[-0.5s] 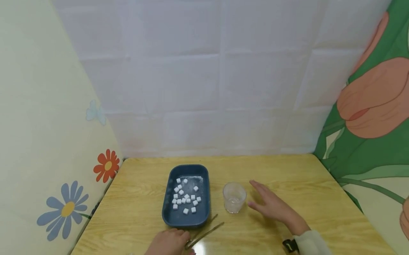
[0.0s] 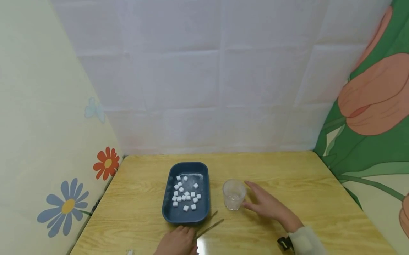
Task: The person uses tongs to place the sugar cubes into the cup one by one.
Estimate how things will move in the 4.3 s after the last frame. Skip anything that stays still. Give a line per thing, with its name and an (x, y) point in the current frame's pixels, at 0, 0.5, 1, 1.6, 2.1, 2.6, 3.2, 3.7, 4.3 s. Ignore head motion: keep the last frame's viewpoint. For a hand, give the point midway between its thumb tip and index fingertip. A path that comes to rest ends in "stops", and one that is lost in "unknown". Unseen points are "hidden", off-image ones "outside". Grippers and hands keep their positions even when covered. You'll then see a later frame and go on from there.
metal tongs: (204, 229) (205, 229) (207, 230) (215, 237) (203, 203) (183, 187) (174, 181) (173, 178) (181, 184)
left hand: (194, 247) (196, 245) (196, 240) (203, 249) (193, 211) (175, 196) (167, 188) (166, 185) (176, 188)
right hand: (247, 194) (241, 196) (240, 197) (238, 195) stops

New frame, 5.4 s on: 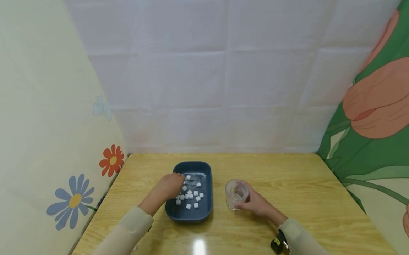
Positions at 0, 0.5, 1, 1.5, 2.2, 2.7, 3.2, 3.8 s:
metal tongs: (187, 183) (188, 183) (189, 184) (188, 182) (187, 179) (191, 175) (205, 177) (219, 183)
white sugar cube: (199, 184) (199, 184) (199, 184) (199, 184) (199, 179) (204, 176) (218, 179) (232, 185)
left hand: (183, 185) (185, 186) (185, 187) (184, 184) (183, 183) (187, 181) (200, 182) (214, 187)

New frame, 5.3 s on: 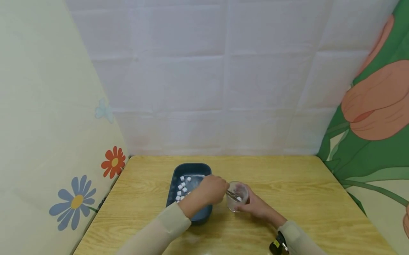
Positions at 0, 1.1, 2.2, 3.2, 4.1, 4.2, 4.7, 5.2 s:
metal tongs: (230, 193) (232, 192) (184, 171) (175, 176) (177, 176) stops
left hand: (223, 194) (223, 194) (179, 175) (170, 177) stops

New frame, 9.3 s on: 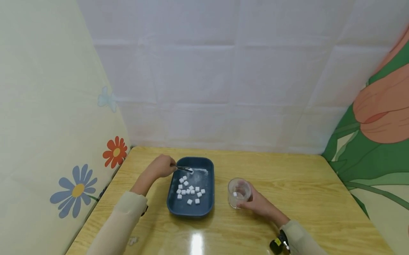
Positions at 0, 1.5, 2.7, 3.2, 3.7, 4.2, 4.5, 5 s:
metal tongs: (181, 169) (214, 178) (230, 189) (231, 188) (213, 173) (192, 168) (185, 169) (182, 169)
white sugar cube: (190, 169) (226, 181) (241, 193) (241, 198) stops
left hand: (178, 170) (210, 180) (227, 192) (229, 191) (210, 175) (188, 170) (182, 170) (180, 170)

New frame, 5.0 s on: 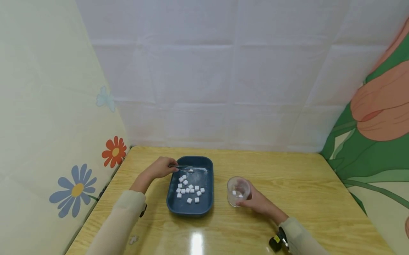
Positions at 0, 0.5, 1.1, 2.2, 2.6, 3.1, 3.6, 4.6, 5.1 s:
metal tongs: (181, 168) (181, 168) (184, 169) (183, 168) (182, 167) (182, 167) (185, 168) (204, 171) (216, 177)
white sugar cube: (191, 171) (191, 171) (191, 171) (192, 169) (192, 169) (191, 169) (196, 170) (215, 173) (228, 180)
left hand: (179, 169) (180, 169) (181, 170) (179, 169) (179, 169) (178, 170) (182, 170) (200, 174) (213, 179)

